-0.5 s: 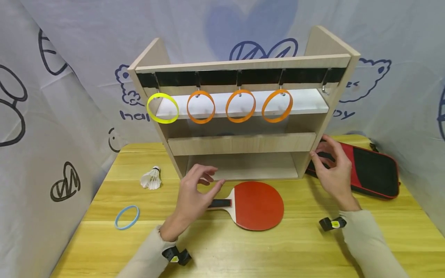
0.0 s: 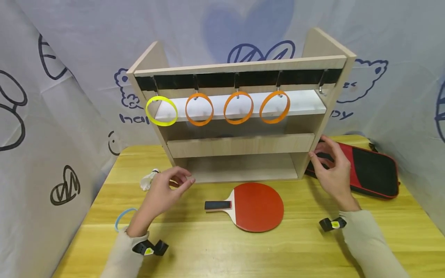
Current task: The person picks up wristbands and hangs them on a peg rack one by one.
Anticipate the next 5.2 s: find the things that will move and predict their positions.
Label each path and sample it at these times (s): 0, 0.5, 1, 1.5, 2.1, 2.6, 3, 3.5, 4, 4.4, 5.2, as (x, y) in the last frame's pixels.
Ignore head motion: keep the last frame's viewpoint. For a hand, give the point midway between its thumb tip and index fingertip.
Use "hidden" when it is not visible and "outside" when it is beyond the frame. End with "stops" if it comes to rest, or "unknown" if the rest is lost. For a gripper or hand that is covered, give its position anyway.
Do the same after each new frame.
light blue wristband: (126, 219) (126, 219) (126, 219) (126, 219) (128, 220) (135, 219) (142, 220) (165, 207) (202, 186) (243, 179) (294, 140)
left hand: (194, 178) (168, 180) (149, 187) (142, 203) (140, 204) (145, 200) (148, 202) (166, 197) (197, 182) (234, 176) (283, 139)

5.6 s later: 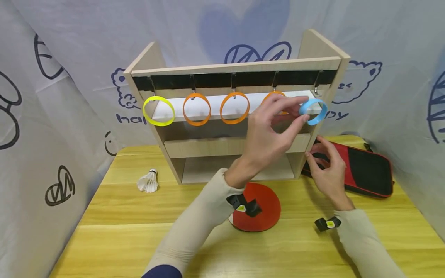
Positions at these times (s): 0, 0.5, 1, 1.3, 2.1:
light blue wristband: (313, 112) (317, 96) (314, 104) stops
left hand: (301, 111) (310, 93) (301, 113) (297, 119) (290, 140)

